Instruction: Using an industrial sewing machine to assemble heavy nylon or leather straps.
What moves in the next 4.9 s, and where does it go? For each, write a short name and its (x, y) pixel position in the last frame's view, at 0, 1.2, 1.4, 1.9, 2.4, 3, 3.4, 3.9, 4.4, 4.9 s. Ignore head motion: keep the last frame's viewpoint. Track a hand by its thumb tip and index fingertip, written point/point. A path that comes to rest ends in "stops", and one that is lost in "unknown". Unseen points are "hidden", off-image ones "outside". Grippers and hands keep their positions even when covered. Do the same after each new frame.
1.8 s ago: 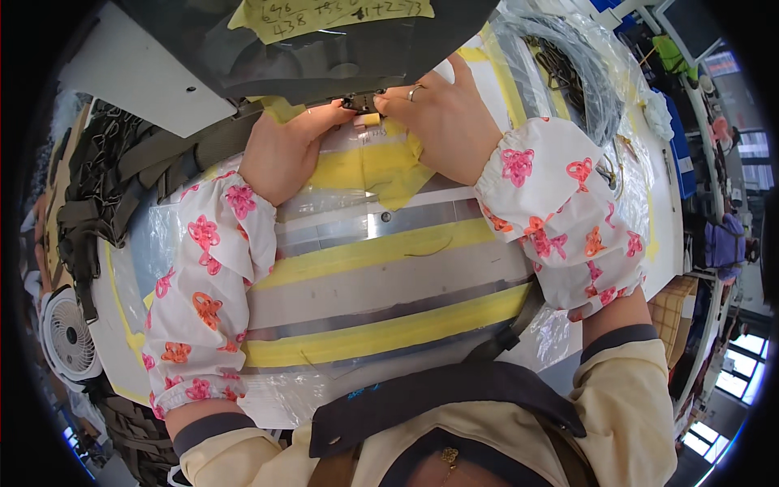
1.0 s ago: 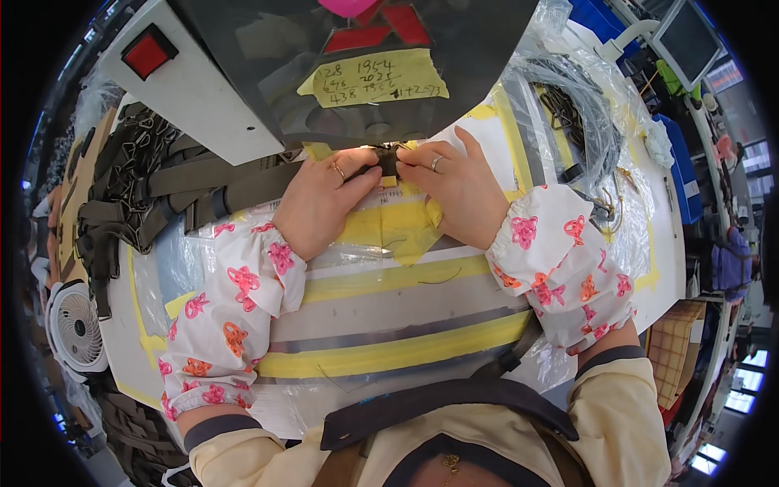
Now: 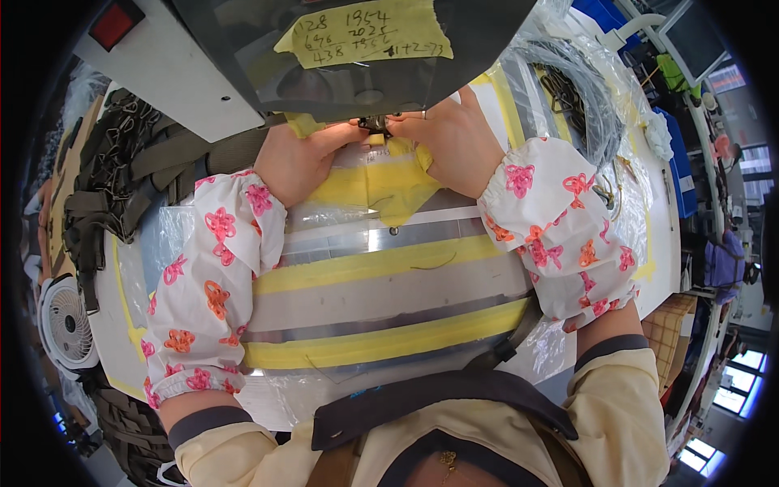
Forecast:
olive webbing strap with hook: (234, 153) (177, 184) (194, 169) stops
olive webbing strap with slider buckle: (517, 335) (517, 335) (517, 335) (517, 335) (517, 335) (517, 335) (565, 320) (464, 251) (306, 216) (315, 250)
left hand: (339, 141)/(362, 132) (106, 208)/(112, 171) (121, 221)/(119, 186) (318, 337)/(328, 320) (320, 331)/(329, 315) (315, 332)/(325, 318) (316, 337)/(325, 318) (423, 375)/(431, 335) (191, 281)/(192, 273) (317, 271)/(340, 233)
right hand: (424, 145)/(396, 130) (276, 214)/(279, 203) (410, 191)/(401, 175) (507, 171)/(518, 169) (439, 248)/(447, 236) (478, 167)/(488, 165) (616, 222)/(608, 222) (584, 287)/(596, 284) (671, 303)/(671, 295) (690, 300)/(686, 290)

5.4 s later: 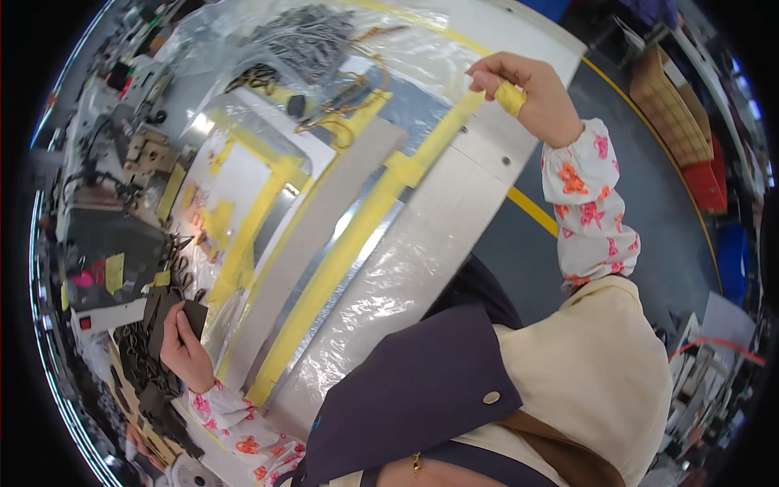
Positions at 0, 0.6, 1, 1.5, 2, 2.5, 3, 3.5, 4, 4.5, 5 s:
olive webbing strap with slider buckle: (192, 321) (193, 338) (175, 347) (190, 350) (190, 343) (197, 337) (223, 318) (178, 292) (173, 271) (180, 281) (183, 286)
metal snap hook: hidden hidden (229, 158) (214, 262) (247, 264) (252, 266) (243, 272) (240, 237) (229, 221) hidden hidden
left hand: (181, 315)/(182, 308) (232, 282)/(228, 279) (195, 274)/(196, 277) (217, 274)/(219, 272) (219, 273)/(207, 264) (229, 279)/(218, 259) (222, 276)/(226, 275) (224, 270)/(216, 264) (216, 258)/(205, 246) (221, 264)/(213, 243) (220, 265)/(216, 245)
right hand: (471, 79)/(467, 74) (288, 72)/(284, 66) (233, 165)/(227, 156) (235, 266)/(222, 269) (215, 253)/(236, 260) (216, 252)/(235, 266) (220, 265)/(234, 263) (198, 224)/(206, 238) (194, 223)/(208, 225) (214, 228)/(202, 221) (225, 231)/(208, 230)

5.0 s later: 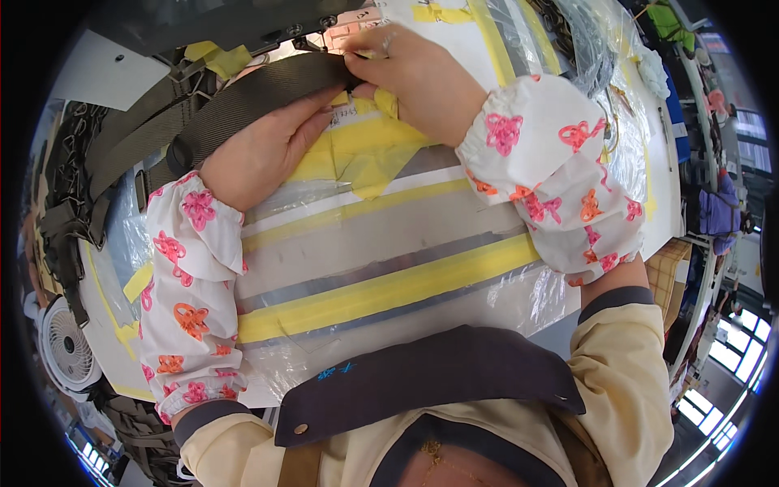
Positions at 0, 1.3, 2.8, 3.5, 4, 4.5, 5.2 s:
olive webbing strap with slider buckle: (250, 95) (210, 147) (182, 131) (201, 138) (188, 125) (175, 145) (242, 109)
bundle of olive straps with hooks: (131, 127) (131, 127) (131, 127) (131, 127) (131, 127) (131, 127) (163, 123)
left hand: (322, 115)/(336, 86) (300, 118)/(323, 91) (269, 93)/(302, 69) (294, 116)/(312, 99) (292, 89)/(310, 75) (268, 95)/(279, 67) (149, 141)/(149, 99)
right hand: (363, 83)/(346, 59) (378, 108)/(357, 91) (377, 77)/(351, 56) (396, 108)/(353, 82) (380, 82)/(351, 66) (390, 77)/(353, 59) (558, 136)/(558, 116)

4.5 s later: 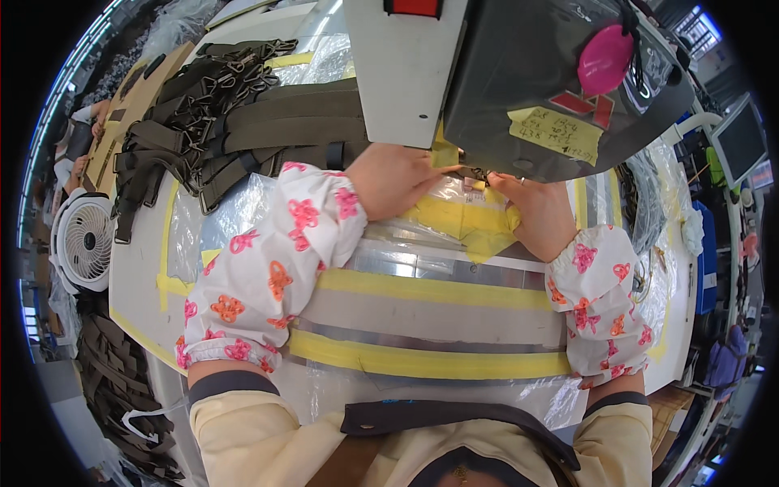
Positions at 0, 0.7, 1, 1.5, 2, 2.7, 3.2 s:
olive webbing strap with slider buckle: (310, 158) (375, 164) (375, 164) (393, 166) (355, 238) (322, 247) (334, 247)
metal snap hook: hidden (513, 195) (513, 195) (520, 194) (453, 180) (413, 144) (414, 161)
metal thread snips: (639, 264) (639, 264) (629, 269) (478, 245) (391, 268) (329, 176) (387, 218)
bundle of olive straps with hooks: (286, 118) (320, 135) (323, 138) (318, 138) (217, 166) (187, 173) (103, 126)
left hand: (427, 177)/(443, 159) (294, 140)/(308, 104) (305, 139)/(314, 118) (296, 141)/(299, 134) (193, 174)/(209, 156) (176, 192)/(184, 177) (95, 142)/(104, 123)
right hand: (510, 205)/(493, 180) (606, 284)/(611, 269) (627, 282)/(629, 269) (487, 231)/(484, 205) (418, 240)/(409, 216) (335, 190)/(365, 179) (420, 238)/(440, 215)

